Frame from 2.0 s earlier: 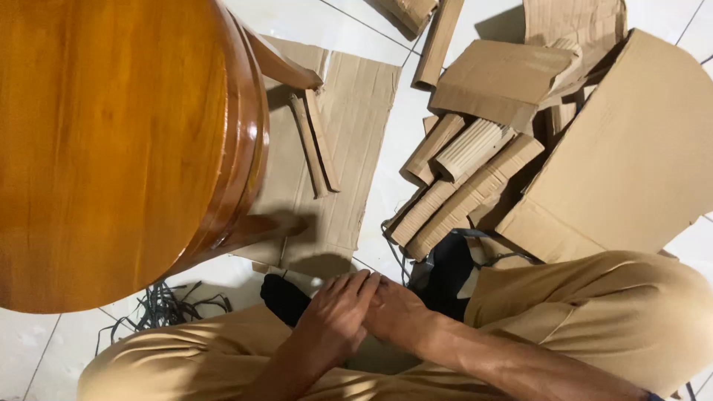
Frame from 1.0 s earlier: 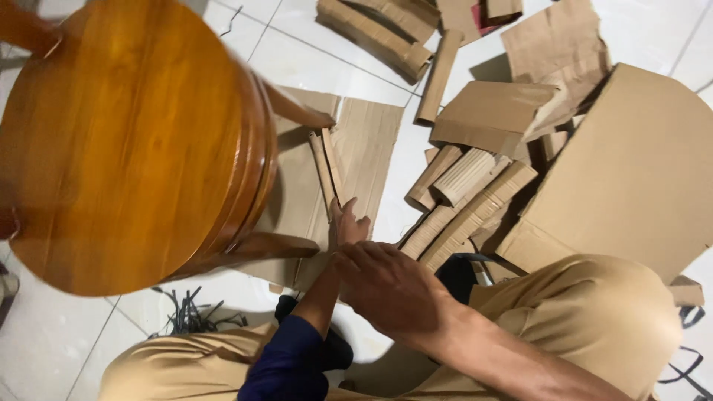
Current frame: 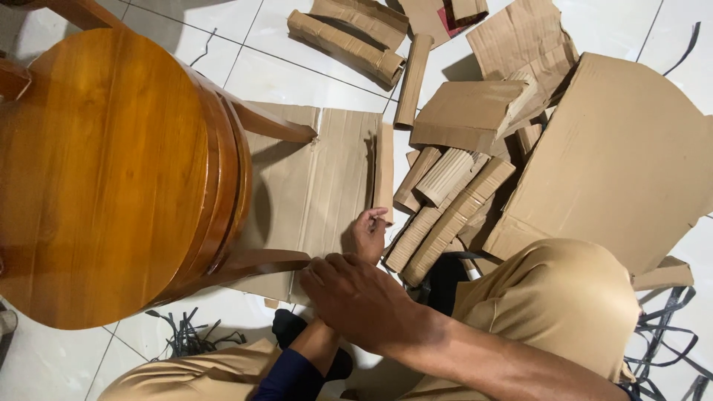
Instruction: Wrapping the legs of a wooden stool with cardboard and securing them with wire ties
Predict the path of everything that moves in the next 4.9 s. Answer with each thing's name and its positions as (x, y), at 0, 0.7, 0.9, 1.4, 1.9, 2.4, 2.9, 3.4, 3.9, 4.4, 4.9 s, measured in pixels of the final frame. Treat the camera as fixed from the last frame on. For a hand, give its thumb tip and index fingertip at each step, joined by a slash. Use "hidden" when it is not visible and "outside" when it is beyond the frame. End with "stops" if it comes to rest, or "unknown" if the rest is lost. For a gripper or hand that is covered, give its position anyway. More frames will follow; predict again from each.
long creased cardboard sleeve: (345, 48) (345, 48) (345, 48) (345, 48) (335, 13) (345, 86) (338, 272) (367, 245) (321, 253) (309, 260) (297, 257)
left hand: (382, 222)/(386, 214) (383, 233)/(385, 221) (376, 233)/(373, 217) (373, 256)/(343, 231) (365, 261)/(342, 228) (337, 195)/(319, 166) (337, 225)/(325, 218) (318, 218)/(309, 227) (334, 227)/(321, 203) (333, 241)/(320, 209) (347, 256)/(324, 238)
right hand: (325, 291)/(306, 276) (325, 290)/(306, 275) (324, 303)/(315, 285) (399, 85)/(397, 90) (387, 43)/(387, 44) (389, 96)/(380, 95) (348, 217)/(347, 154) (331, 228)/(360, 198) (327, 229)/(331, 208) (333, 249)/(333, 219) (333, 264)/(321, 218)

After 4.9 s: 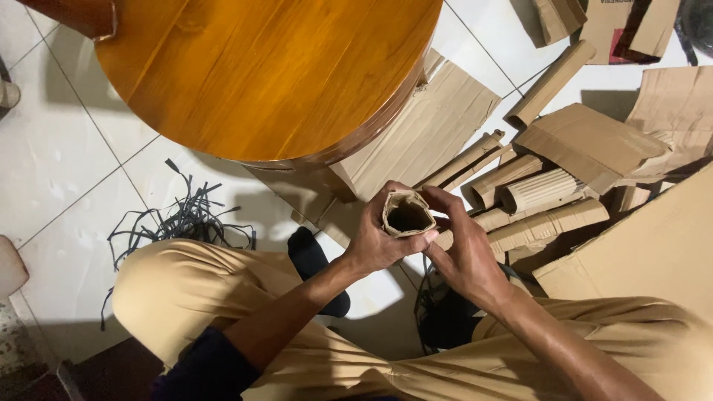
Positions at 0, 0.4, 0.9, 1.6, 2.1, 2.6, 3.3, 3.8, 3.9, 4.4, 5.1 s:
long creased cardboard sleeve: (407, 216) (403, 221) (432, 263) (445, 261) (379, 220) (362, 223) (366, 211) (338, 178) (340, 176) (338, 171) (343, 177)
left hand: (431, 237)/(416, 208) (428, 240)/(416, 218) (401, 176)/(381, 170) (421, 261)/(449, 225) (366, 234)/(346, 220) (362, 234)/(349, 203) (354, 227)/(337, 205) (326, 188)/(294, 175) (328, 183)/(296, 164) (335, 179)/(305, 162) (338, 185)/(339, 177)
right hand: (415, 237)/(426, 188) (406, 245)/(412, 194) (407, 225)/(415, 216) (434, 220)/(429, 216) (373, 201)/(372, 197) (354, 228)/(353, 203) (380, 197)/(379, 183) (366, 161)/(381, 147) (367, 160)/(382, 146) (363, 168)/(364, 142) (322, 189)/(333, 156)

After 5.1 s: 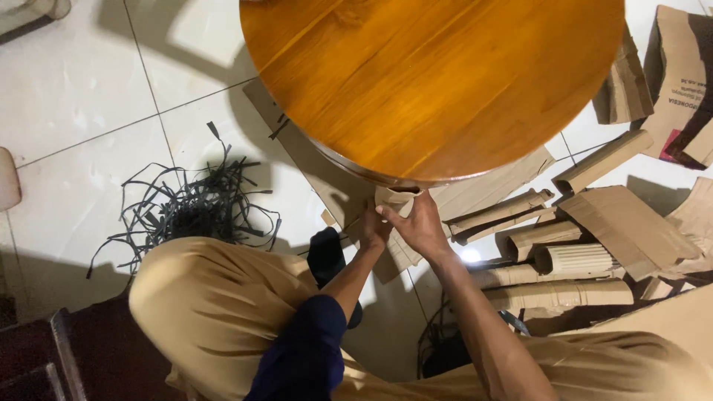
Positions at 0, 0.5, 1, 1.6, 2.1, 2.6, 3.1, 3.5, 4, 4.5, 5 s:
long creased cardboard sleeve: (393, 204) (396, 201) (388, 180) (394, 185) (393, 182) (401, 187) (397, 189) (394, 178) (396, 190) (399, 201) (386, 204)
left hand: (374, 206)/(377, 198) (388, 213)/(382, 204) (413, 188)/(381, 157) (425, 192)/(401, 162) (413, 193)/(388, 167) (425, 198)/(391, 163) (419, 194)/(397, 167) (413, 190)/(391, 169) (424, 190)/(389, 177) (404, 196)/(384, 175) (405, 177)/(383, 165)
right hand: (379, 214)/(398, 184) (379, 208)/(382, 188) (387, 190)/(402, 158) (398, 192)/(416, 154) (401, 184)/(399, 164) (389, 189)/(393, 171) (388, 186)/(398, 171) (376, 187)/(394, 165) (402, 216)/(410, 184) (476, 266)/(478, 230) (489, 283)/(480, 246)

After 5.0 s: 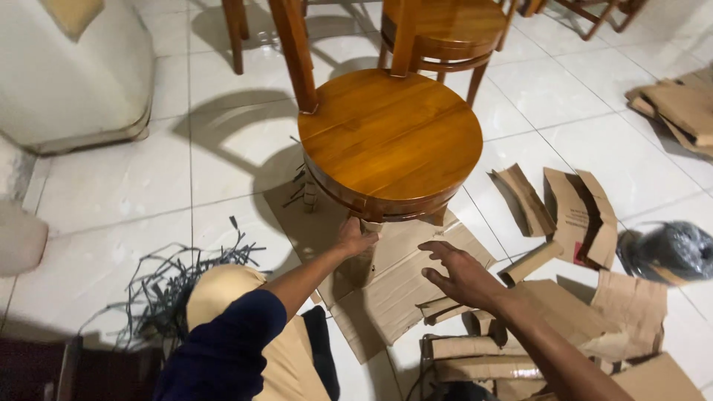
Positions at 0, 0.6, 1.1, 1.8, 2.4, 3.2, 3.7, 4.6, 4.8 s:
long creased cardboard sleeve: (362, 256) (367, 247) (372, 242) (371, 244) (368, 242) (368, 227) (356, 228) (363, 236) (362, 244)
left hand: (377, 233)/(362, 228) (385, 238)/(374, 234) (375, 238)/(375, 244) (373, 237)/(369, 238) (360, 232)/(362, 230) (365, 225)/(368, 221) (364, 238)/(360, 221) (233, 261)/(228, 265) (213, 247)/(203, 254)
right hand: (429, 273)/(422, 251) (384, 242)/(394, 225) (374, 233)/(388, 219) (376, 234)/(385, 220) (375, 232)/(383, 216) (358, 225)/(378, 205) (364, 220)/(366, 211) (383, 234)/(396, 219) (374, 241)/(381, 230)

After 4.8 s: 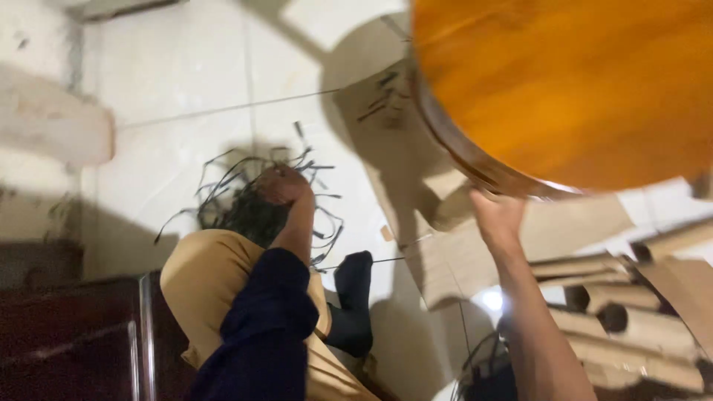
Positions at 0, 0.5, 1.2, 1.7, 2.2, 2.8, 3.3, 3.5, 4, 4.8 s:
long creased cardboard sleeve: (457, 207) (511, 249) (545, 235) (540, 238) (537, 232) (543, 239) (574, 237) stops
black plastic tie: (292, 178) (458, 181) (477, 186) (485, 188) (486, 188) (528, 210) (510, 207) (511, 209) (518, 210) (504, 239)
left hand: (271, 167)/(261, 174) (449, 176)/(456, 167) (481, 198)/(476, 190) (501, 200)/(473, 198) (499, 202)/(479, 186) (500, 196)/(485, 180) (508, 199)/(491, 191) (503, 198)/(493, 198) (518, 232)/(513, 230) (495, 213)/(495, 205)
right hand: (471, 201)/(483, 186) (484, 189)/(492, 185) (480, 198)/(495, 171) (542, 179)/(526, 172) (539, 177)/(544, 175) (537, 213)/(536, 207) (523, 218)/(523, 218) (525, 216)/(522, 213) (526, 217)/(524, 212) (519, 221)/(513, 216)

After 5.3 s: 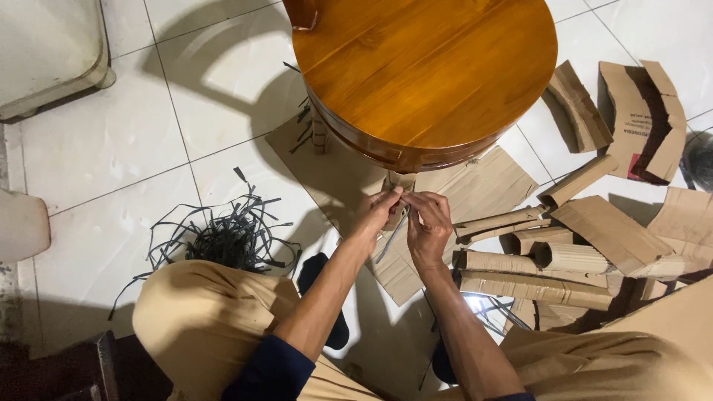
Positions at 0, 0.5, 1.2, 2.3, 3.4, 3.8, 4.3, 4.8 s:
black plastic tie: (399, 214) (408, 184) (404, 183) (412, 196) (411, 190) (408, 188) stops
left hand: (399, 190)/(403, 200) (371, 184)/(379, 186) (363, 181)/(372, 187) (413, 199)/(407, 208) (411, 189)/(406, 189) (410, 190)/(408, 187) (390, 182)/(393, 183) (387, 183)/(391, 182)
right hand: (411, 200)/(400, 198) (449, 179)/(433, 182) (444, 175)/(428, 175) (406, 192)/(403, 189) (418, 184)/(417, 185) (412, 188)/(413, 192) (417, 186)/(417, 187) (419, 184)/(420, 187)

